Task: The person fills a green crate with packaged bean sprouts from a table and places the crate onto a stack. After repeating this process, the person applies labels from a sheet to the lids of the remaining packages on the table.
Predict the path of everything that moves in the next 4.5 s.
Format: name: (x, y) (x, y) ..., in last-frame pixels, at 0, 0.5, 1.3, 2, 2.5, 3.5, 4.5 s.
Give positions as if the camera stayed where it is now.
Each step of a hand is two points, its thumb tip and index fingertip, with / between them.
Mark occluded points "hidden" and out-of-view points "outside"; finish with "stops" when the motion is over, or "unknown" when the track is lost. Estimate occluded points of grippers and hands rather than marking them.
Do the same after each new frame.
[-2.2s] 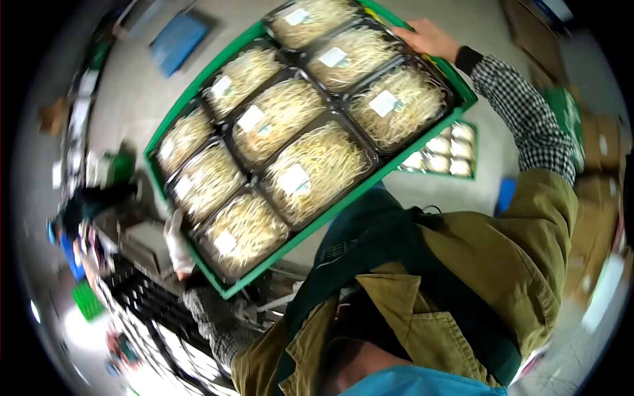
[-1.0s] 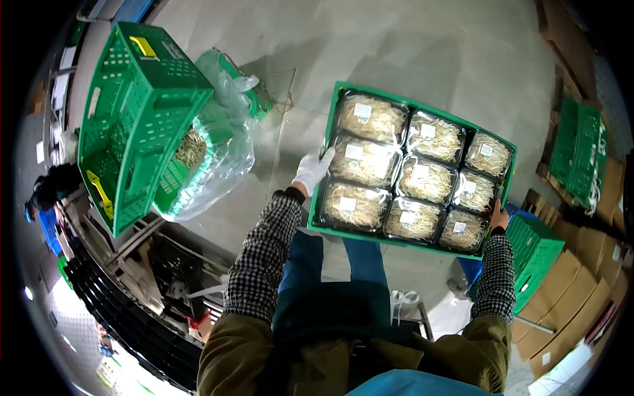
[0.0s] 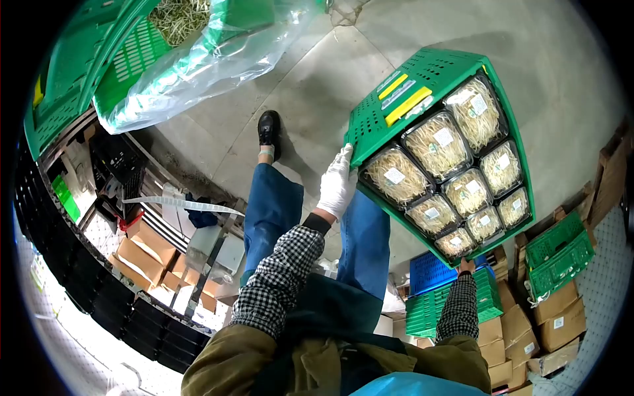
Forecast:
green plastic crate: (446, 163) (425, 167) stops
green plastic crate: (69, 69) (69, 69) hidden outside outside (266, 12) (266, 12)
black tray of bean sprouts: hidden hidden hidden (57, 325) (81, 294) (59, 267) (118, 26)
left hand: (354, 171)/(350, 147) (341, 218)/(334, 186) (69, 229)/(74, 219) unknown
right hand: (464, 258)/(470, 258) (485, 204)/(499, 193) (57, 95)/(58, 82) unknown

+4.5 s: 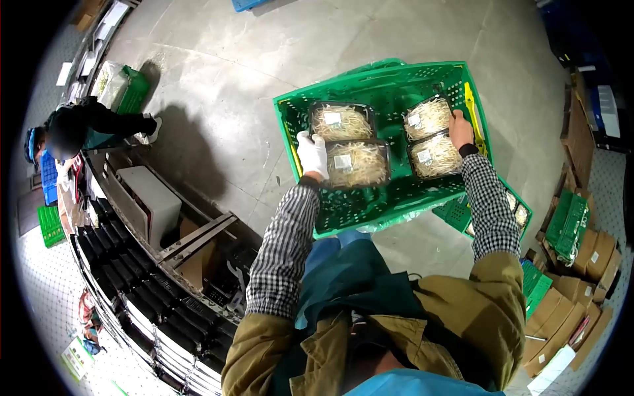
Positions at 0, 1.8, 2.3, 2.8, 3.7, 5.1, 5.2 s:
black tray of bean sprouts: (428, 118) hidden hidden (394, 110) stops
black tray of bean sprouts: (437, 155) hidden hidden (403, 142) stops
black tray of bean sprouts: hidden (117, 299) (106, 224) (442, 101) stops
black tray of bean sprouts: hidden (114, 289) (127, 267) (450, 137) stops
black tray of bean sprouts: hidden (140, 362) (107, 348) (270, 164) (382, 184) hidden hidden
black tray of bean sprouts: hidden (149, 345) (143, 352) (296, 227) (421, 176) hidden hidden
black tray of bean sprouts: hidden (88, 295) hidden hidden hidden (97, 276) (97, 274)
black tray of bean sprouts: hidden (82, 276) hidden hidden hidden (94, 250) (94, 249)
left hand: (311, 136)/(304, 134) (152, 367)/(160, 366) (116, 371)/(118, 370) (226, 201)/(218, 197) (364, 206)/(356, 201) (131, 339)/(138, 341) (131, 341)/(138, 343)
right hand: (450, 117)/(455, 113) (95, 301)/(95, 294) (74, 257)/(71, 247) (469, 102)/(476, 97) (426, 174)/(432, 161) (83, 269)/(84, 254) (84, 268)/(84, 256)

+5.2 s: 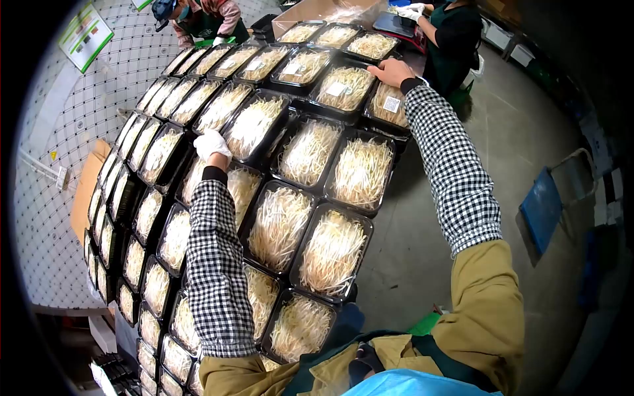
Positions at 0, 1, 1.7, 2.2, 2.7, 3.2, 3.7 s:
black tray of bean sprouts: (345, 88) outside outside stops
black tray of bean sprouts: (392, 104) outside (445, 391) hidden hidden hidden hidden
black tray of bean sprouts: (224, 109) (519, 338) (490, 365) hidden hidden hidden hidden
black tray of bean sprouts: (256, 125) (485, 363) (473, 381) hidden hidden hidden hidden
black tray of bean sprouts: (303, 67) (303, 67) (303, 67) (303, 67) (303, 67) (300, 69) (298, 86)
black tray of bean sprouts: hidden hidden hidden hidden (159, 153) (166, 154) (222, 121)
left hand: (208, 127)/(205, 140) (515, 342)/(511, 330) (479, 369)/(480, 365) (463, 295)/(468, 277) (145, 180)/(141, 185) (141, 169)/(143, 167) (183, 116)/(183, 132)
right hand: (369, 69)/(384, 77) outside (464, 388)/(464, 387) (500, 365)/(499, 363) (518, 227)/(517, 228) (303, 38)/(308, 38) (282, 44)/(291, 42)

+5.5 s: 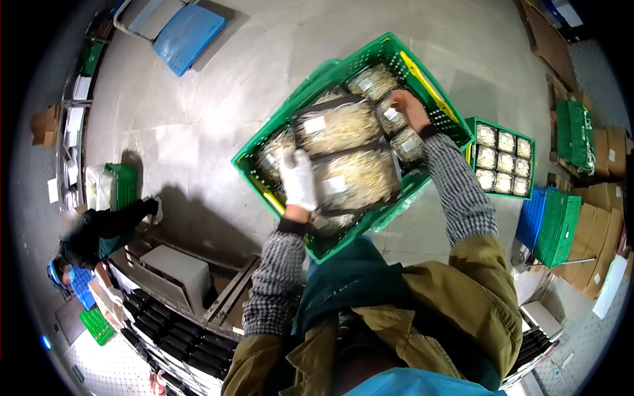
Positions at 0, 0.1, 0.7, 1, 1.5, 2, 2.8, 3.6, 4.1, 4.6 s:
black tray of bean sprouts: (337, 127) (375, 93) (389, 78) (389, 78) (389, 78) (389, 78) (389, 78) (389, 78) hidden hidden
black tray of bean sprouts: (357, 178) (394, 138) (415, 105) (415, 105) (415, 105) (415, 105) (415, 105) (415, 105) hidden hidden
black tray of bean sprouts: hidden hidden hidden hidden (173, 386) (164, 395) (416, 169) (427, 157) hidden hidden
left hand: (302, 151)/(301, 151) (342, 115)/(340, 119) (242, 224)/(240, 209) (146, 346)/(140, 346) (184, 386)/(186, 389) (171, 392)/(170, 394) outside unknown
right hand: (400, 94)/(391, 93) (440, 100)/(432, 101) (396, 131)/(401, 118) (350, 73)/(360, 67) (181, 233)/(184, 228) (168, 280)/(171, 278) (429, 170)/(434, 167) (400, 146)/(406, 135) (213, 270)/(211, 268) (249, 317)/(251, 315)

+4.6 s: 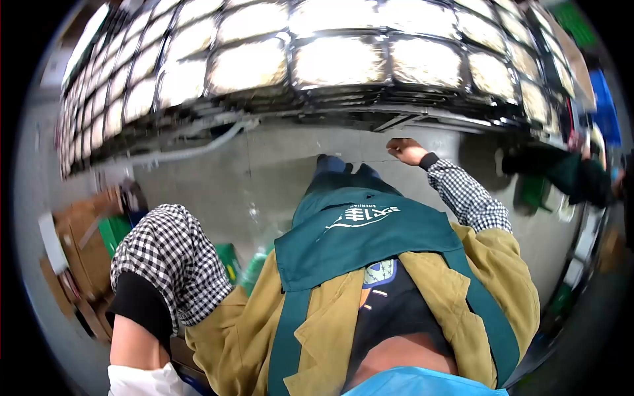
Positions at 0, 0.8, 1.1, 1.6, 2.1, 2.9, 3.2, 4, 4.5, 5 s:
long white label strip: (188, 150) (188, 150) (188, 150) (188, 150) (138, 153) (140, 160) (118, 179) (104, 188) (109, 169) (107, 171)
right hand: (390, 151)/(389, 148) (231, 216)/(233, 213) (170, 194)/(173, 192) (110, 207)/(112, 207) (93, 181)/(97, 176) (82, 182)/(85, 183) (62, 204)/(62, 203) (59, 174)/(61, 173) (56, 182)/(57, 180) (61, 156)/(61, 154)

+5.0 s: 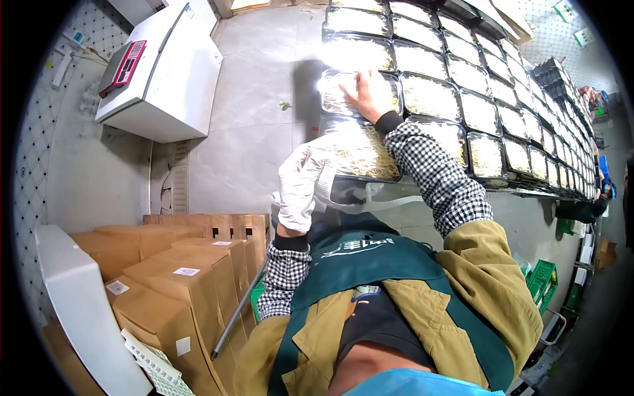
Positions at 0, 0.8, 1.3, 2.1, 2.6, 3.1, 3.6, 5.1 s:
long white label strip: (329, 188) (336, 160) (350, 153) (374, 141) (381, 143) (416, 165) (441, 134) (427, 167)
left hand: (322, 151)/(327, 144) (337, 118)/(337, 114) (361, 99)/(359, 93) (390, 86)/(389, 83) (384, 93)/(380, 98) (452, 123)/(440, 115) (448, 103)/(443, 107) (463, 146)/(463, 145)
right hand: (347, 83)/(359, 77) (349, 37)/(357, 32) (357, 16)/(355, 21) outside (358, 8)/(354, 1) (424, 1)/(422, 5) (406, 34)/(400, 35) (425, 46)/(425, 42)

